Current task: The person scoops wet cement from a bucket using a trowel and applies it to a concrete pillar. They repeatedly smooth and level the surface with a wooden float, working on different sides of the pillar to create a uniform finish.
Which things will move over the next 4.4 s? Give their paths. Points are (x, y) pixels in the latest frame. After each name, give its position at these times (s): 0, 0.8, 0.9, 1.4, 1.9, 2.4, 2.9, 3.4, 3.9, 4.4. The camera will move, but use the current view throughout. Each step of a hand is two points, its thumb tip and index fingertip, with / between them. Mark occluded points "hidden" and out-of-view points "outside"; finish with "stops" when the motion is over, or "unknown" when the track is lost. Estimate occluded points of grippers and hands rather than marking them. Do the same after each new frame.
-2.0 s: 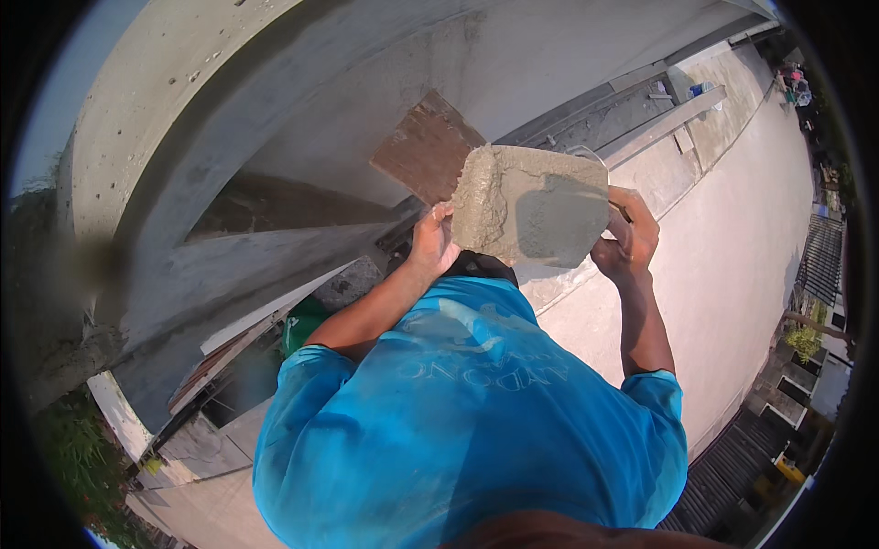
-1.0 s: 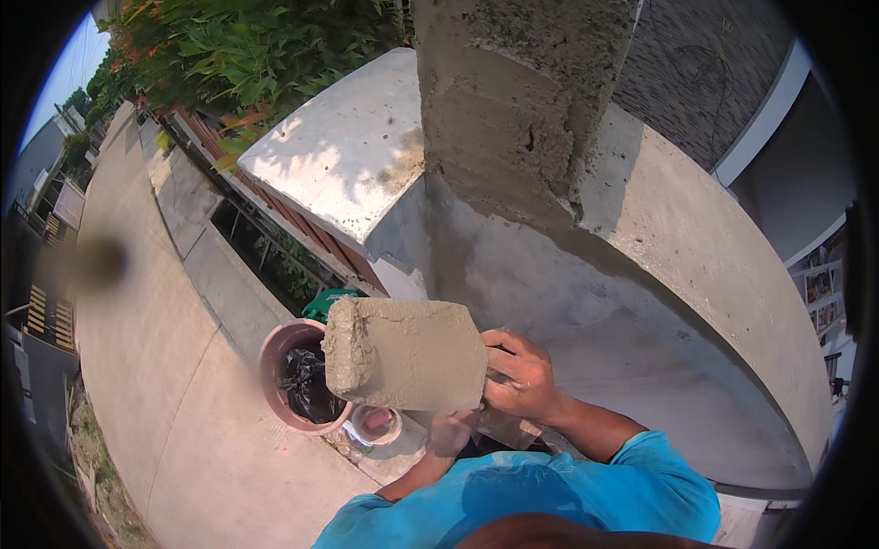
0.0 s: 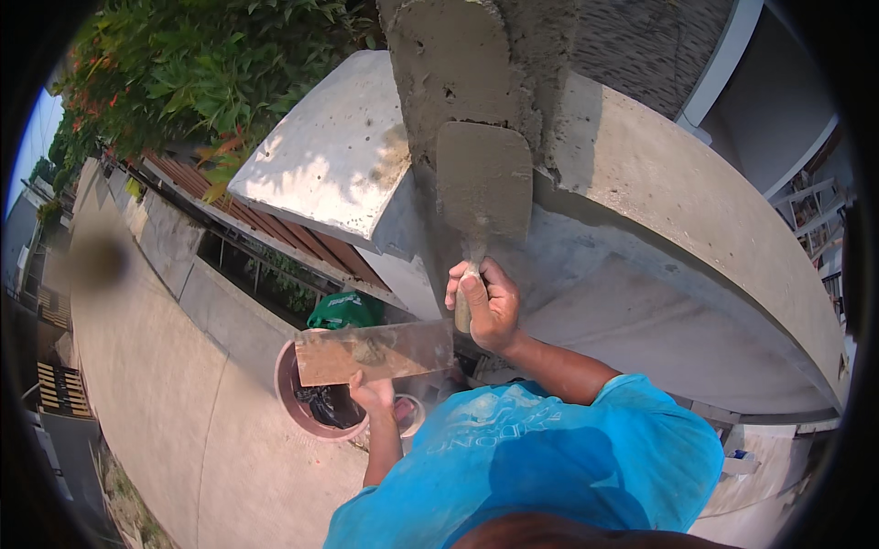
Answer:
metal trowel with wooden handle: (483, 192) (459, 129) (462, 137) (465, 94) (439, 311) (405, 338) (416, 325) (424, 134) (455, 154) (504, 100)
rectangular wooden mortar board: (374, 351) (369, 348) (367, 348) (349, 344) (322, 352) (329, 362) (324, 355) (349, 343) (346, 339) (345, 334)
left hand: (359, 374)/(353, 351) (354, 371)/(350, 348) (354, 372)/(347, 349) (325, 368)/(322, 347) (291, 376)/(289, 357) (309, 377)/(298, 364) (309, 381)/(300, 365) (304, 371)/(305, 345) (302, 365)/(304, 340) (303, 356)/(306, 334)
right hand: (461, 276)/(447, 271) (437, 235)/(425, 233) (442, 245)/(432, 243) (440, 223)/(429, 224) (488, 329)/(485, 314) (465, 338)/(448, 323) (469, 332)/(457, 320) (426, 267)/(420, 245) (436, 264)/(418, 251) (472, 224)/(442, 208)

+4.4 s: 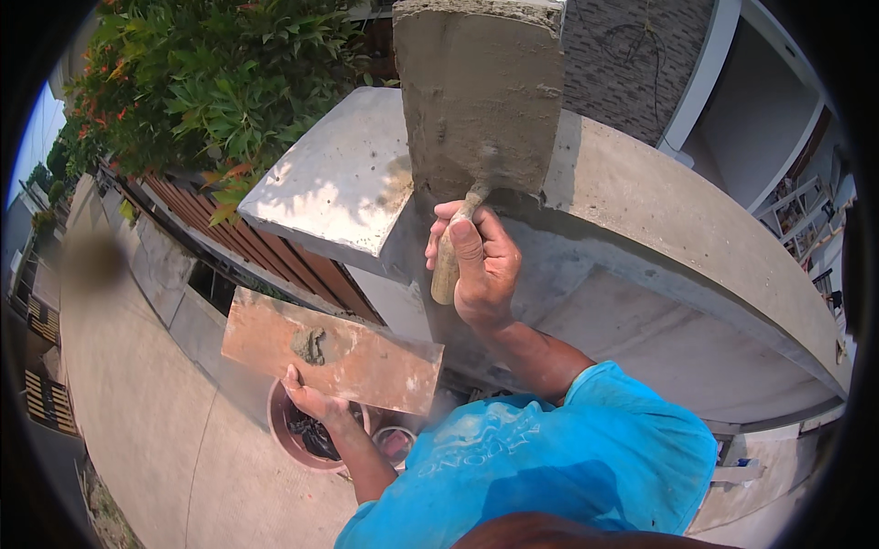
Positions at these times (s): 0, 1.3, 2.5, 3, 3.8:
metal trowel with wooden handle: (492, 121) (512, 155) (447, 131) (483, 195) (388, 363)
rectangular wooden mortar board: (331, 351) (331, 357) (331, 356) (323, 356) (295, 375)
left hand: (288, 369)/(291, 349) (291, 377)/(292, 357) (290, 377)/(291, 355) (285, 378)/(284, 357) (302, 412)/(282, 390)
right hand: (461, 225)/(435, 215) (467, 252)/(438, 242) (428, 228)/(406, 232) (467, 285)/(452, 281) (447, 368)/(437, 356)

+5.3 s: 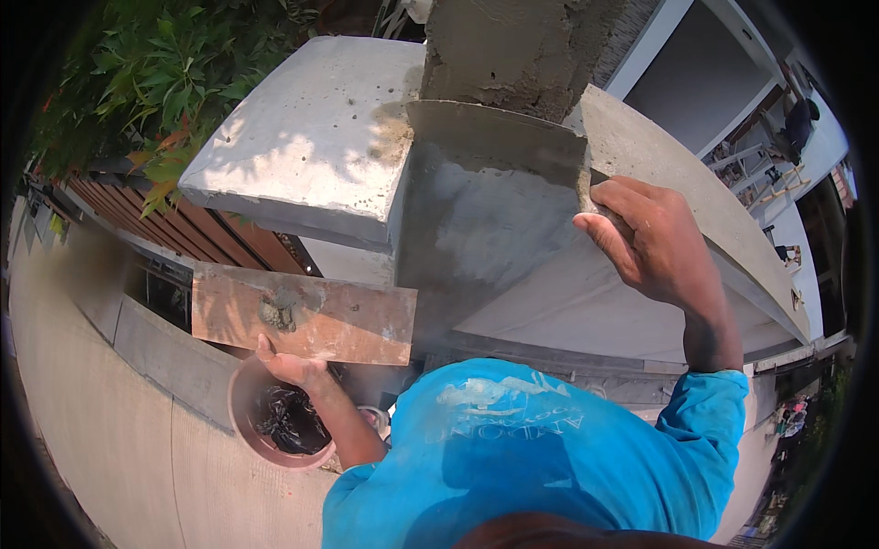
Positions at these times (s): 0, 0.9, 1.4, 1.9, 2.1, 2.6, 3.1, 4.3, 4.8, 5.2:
metal trowel with wooden handle: (508, 141) (674, 5) (536, 73) (511, 133) (505, 173) (565, 45) hidden hidden (467, 137) (534, 65)
left hand: (259, 338)/(262, 312) (264, 335)/(261, 316) (262, 330)/(262, 313) (260, 329)/(264, 311) (261, 330)/(264, 312) (264, 331)/(264, 314) (273, 336)/(266, 318) (255, 345)/(265, 320) (255, 340)/(244, 318) (258, 332)/(248, 315)
right hand: (583, 222)/(598, 206) (759, 107)/(715, 123) (645, 155)/(640, 188) (589, 209)/(616, 222) (575, 234)/(600, 234) (650, 135)/(667, 136) unknown

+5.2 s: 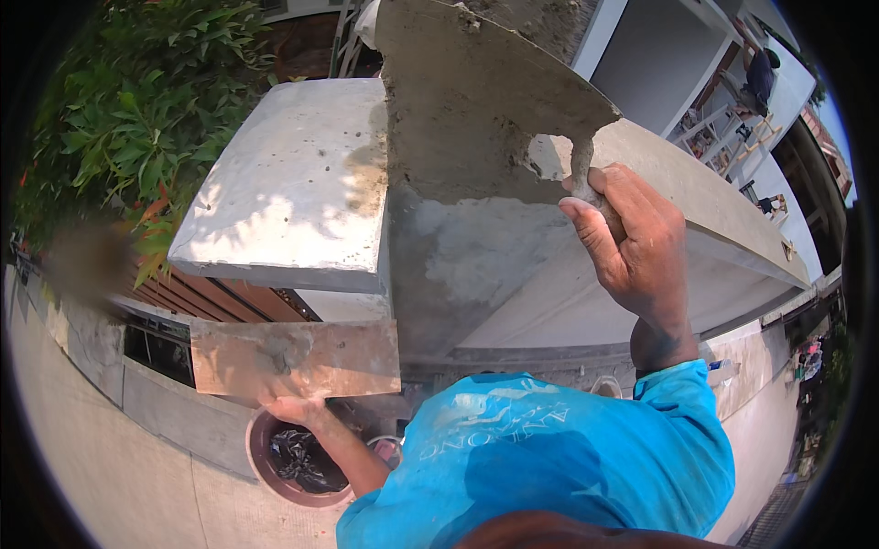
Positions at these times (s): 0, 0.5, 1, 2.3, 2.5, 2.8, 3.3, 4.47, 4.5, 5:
metal trowel with wooden handle: (508, 85) (643, 74) (273, 395) (337, 356) (309, 328) (287, 400) (385, 359) (353, 313) (349, 294) (371, 69)
rectangular wooden mortar board: (295, 358) (291, 364) (331, 418) (322, 438) (323, 442) (325, 440) (303, 440) (275, 393) (283, 385) (281, 373)
left hand: (269, 384)/(255, 368) (255, 392)/(254, 369) (256, 419)/(249, 402) (268, 453)/(265, 430) (270, 454)/(267, 435) (270, 452)/(264, 428) (243, 463)/(240, 452) (249, 417)/(244, 400) (246, 411)/(242, 394) (241, 391)/(238, 376)
right hand: (560, 213)/(583, 189) (623, 221)/(630, 207) (341, 349)/(369, 367) (386, 345)/(369, 337) (380, 352)/(370, 354) (327, 358)/(353, 369) (419, 335)/(400, 331) (393, 305)/(379, 281) (387, 300)/(374, 274) (356, 177)/(341, 171)

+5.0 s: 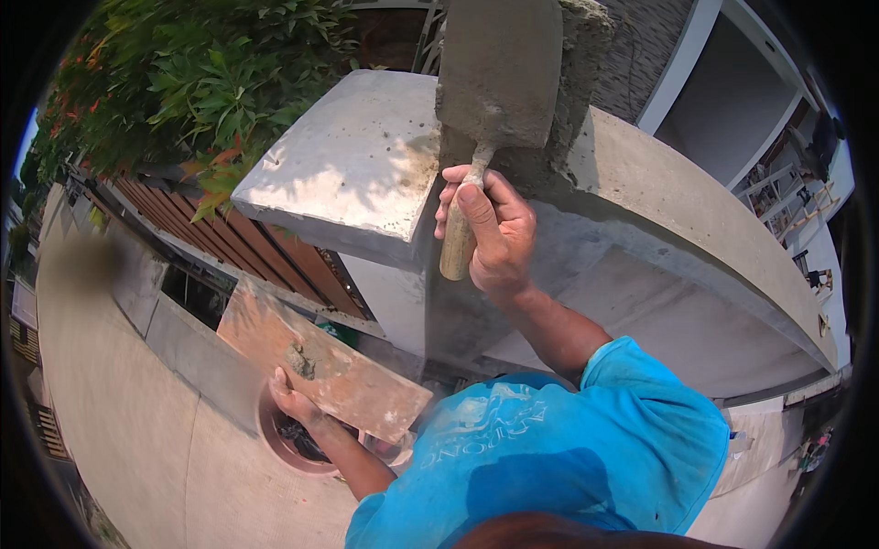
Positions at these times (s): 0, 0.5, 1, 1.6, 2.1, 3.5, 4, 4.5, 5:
metal trowel with wooden handle: (499, 80) (726, 80) (574, 66) (548, 160) (674, 28) (692, 126) (536, 203) (575, 122) (616, 106)
rectangular wooden mortar board: (323, 362) (326, 351) (337, 340) (334, 344) (336, 343) (330, 340) (332, 346) (331, 349) (329, 354)
left hand: (277, 371)/(277, 355) (280, 357)/(284, 339) (289, 342)/(292, 324) (283, 349)/(290, 335) (287, 346)/(291, 330) (286, 349)/(286, 339) (287, 346)/(286, 328) (285, 349)/(286, 333) (282, 354)/(287, 338)
right hand: (466, 191)/(447, 179) (737, 239)/(708, 214) (693, 144)/(687, 156) (632, 231)/(649, 226) (753, 152)/(762, 133) (743, 188)/(743, 151) (607, 285)/(626, 260) (661, 242)/(682, 207) (686, 230)/(709, 197)

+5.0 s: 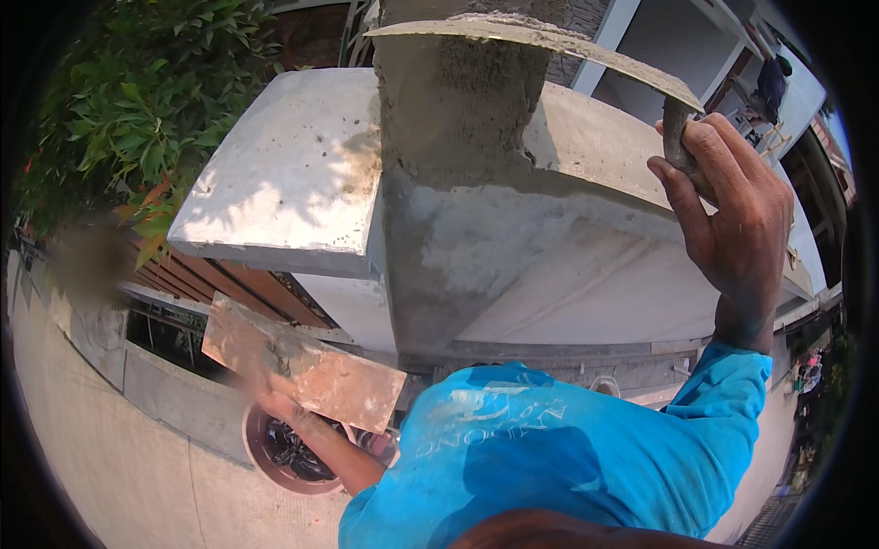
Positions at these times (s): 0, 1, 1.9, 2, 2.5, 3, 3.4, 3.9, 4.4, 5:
metal trowel with wooden handle: (563, 49) (594, 71) (542, 64) (489, 75) (496, 87) (544, 21) (524, 45) (481, 130) (473, 191) outside
left hand: (256, 374)/(256, 357) (259, 372)/(259, 356) (261, 372)/(264, 358) (261, 370)/(264, 357) (263, 374)/(260, 364) (264, 369)/(263, 357) (259, 371)/(261, 359) (263, 373)/(268, 359) (262, 371)/(265, 359) (272, 371)/(275, 355)
right hand: (655, 165)/(674, 129) (555, 224)/(530, 219) (517, 195)/(491, 208) (487, 213)/(485, 233) (574, 203)/(590, 189) (632, 106)/(639, 113) (665, 126)/(647, 148) (567, 195)/(600, 211) (548, 234)/(567, 233) unknown

